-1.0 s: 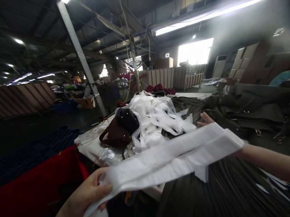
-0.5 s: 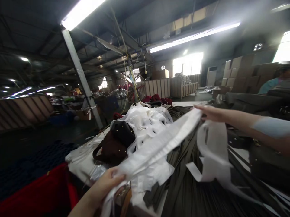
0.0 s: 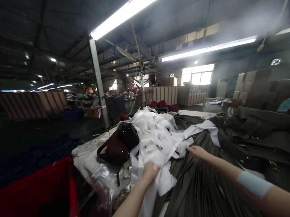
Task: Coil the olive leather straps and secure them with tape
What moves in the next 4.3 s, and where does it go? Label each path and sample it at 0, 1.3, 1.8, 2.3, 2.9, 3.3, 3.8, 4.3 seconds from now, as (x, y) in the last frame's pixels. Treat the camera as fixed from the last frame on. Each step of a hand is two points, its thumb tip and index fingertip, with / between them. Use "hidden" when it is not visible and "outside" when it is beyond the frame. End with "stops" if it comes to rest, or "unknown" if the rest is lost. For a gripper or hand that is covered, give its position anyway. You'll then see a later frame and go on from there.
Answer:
bunch of white sleeves: (180, 146) (182, 162) stops
left hand: (158, 166)/(156, 164) outside outside outside unknown
right hand: (185, 153)/(187, 156) outside outside unknown

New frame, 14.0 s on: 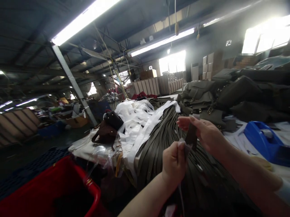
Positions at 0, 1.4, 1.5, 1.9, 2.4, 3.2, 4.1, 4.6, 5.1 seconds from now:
translucent white sleeve: (184, 175) (179, 157) (178, 147) (177, 146) (179, 130) (185, 182) (177, 176) (188, 181) (175, 184)
olive leather strap: (191, 139) (185, 103) (180, 110) (178, 123) (180, 115) (185, 178) (177, 177) (188, 181) (176, 185)
left hand: (181, 143)/(184, 156) (179, 107)/(183, 117) (173, 91)/(180, 101) (174, 88)/(182, 98) (179, 52)/(187, 69) (177, 122)/(180, 133) (173, 172)/(178, 171) unknown
right hand: (186, 121)/(176, 124) (174, 77)/(173, 95) (166, 73)/(171, 94) (170, 66)/(169, 81) outside (181, 148)/(177, 155) unknown

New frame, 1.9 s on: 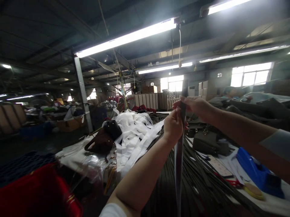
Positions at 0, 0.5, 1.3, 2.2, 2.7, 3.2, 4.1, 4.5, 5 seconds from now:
translucent white sleeve: (179, 160) (182, 145) (186, 193) (176, 194) (186, 202) (174, 202) (165, 195) (177, 201) (161, 183)
olive leather strap: (181, 139) (183, 132) (186, 190) (176, 195) (186, 202) (175, 203) (166, 197) (177, 201) (161, 183)
left hand: (179, 110)/(184, 118) (185, 88)/(190, 99) (180, 138)/(182, 148) (173, 189)/(177, 189) unknown
right hand: (178, 95)/(176, 105) (194, 58)/(189, 59) (183, 161)/(179, 168) unknown

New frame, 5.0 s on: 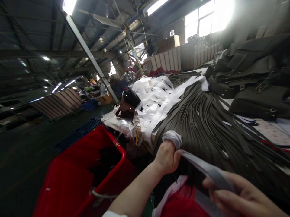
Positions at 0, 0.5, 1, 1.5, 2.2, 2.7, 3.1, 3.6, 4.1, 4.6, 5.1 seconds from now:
translucent white sleeve: (179, 148) (183, 154) (193, 155) (197, 170) (193, 166) (204, 185) (214, 195) (215, 215) (204, 210) (204, 216) (207, 213)
olive leather strap: (179, 148) (183, 154) (193, 155) (197, 170) (193, 166) (204, 185) (214, 195) (215, 215) (204, 210) (204, 216) (207, 213)
short white paper strip: hidden hidden hidden hidden hidden hidden hidden hidden (289, 125) (210, 203) outside
left hand: (183, 152)/(183, 145) (169, 136)/(179, 153) (198, 162)/(194, 165) (191, 154)/(195, 175) (190, 157)/(193, 164) (202, 175)/(200, 166) (213, 180)/(214, 186) (213, 191)/(217, 202) (202, 188)/(206, 198) (203, 189)/(204, 201) (204, 191)/(207, 200)
right hand: (213, 190)/(202, 185) (200, 171)/(195, 156) (211, 171)/(209, 177) (207, 170)/(199, 175) (206, 173)/(195, 171) (207, 186)/(207, 189) (215, 201)/(220, 205) outside outside (227, 210)/outside (218, 215)/outside

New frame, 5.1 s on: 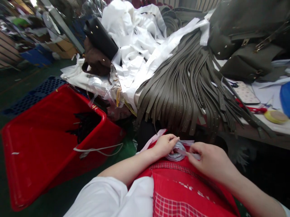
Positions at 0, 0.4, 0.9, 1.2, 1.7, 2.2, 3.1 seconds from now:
translucent white sleeve: (178, 151) (177, 155) (179, 158) (177, 157) (179, 156) (181, 156) (184, 144)
olive leather strap: (178, 151) (177, 155) (179, 158) (177, 157) (179, 156) (181, 156) (184, 144)
short white paper strip: (188, 154) (190, 151) (186, 146) (181, 144) (182, 145) (183, 146) (192, 141)
left hand: (179, 139)/(180, 144) (182, 144)/(179, 149) (184, 152)/(181, 154) (180, 148)/(176, 150) (182, 152)/(177, 145) (183, 155)/(181, 146) (197, 136)/(193, 135)
right hand: (187, 152)/(192, 157) (188, 146)/(192, 150) unknown

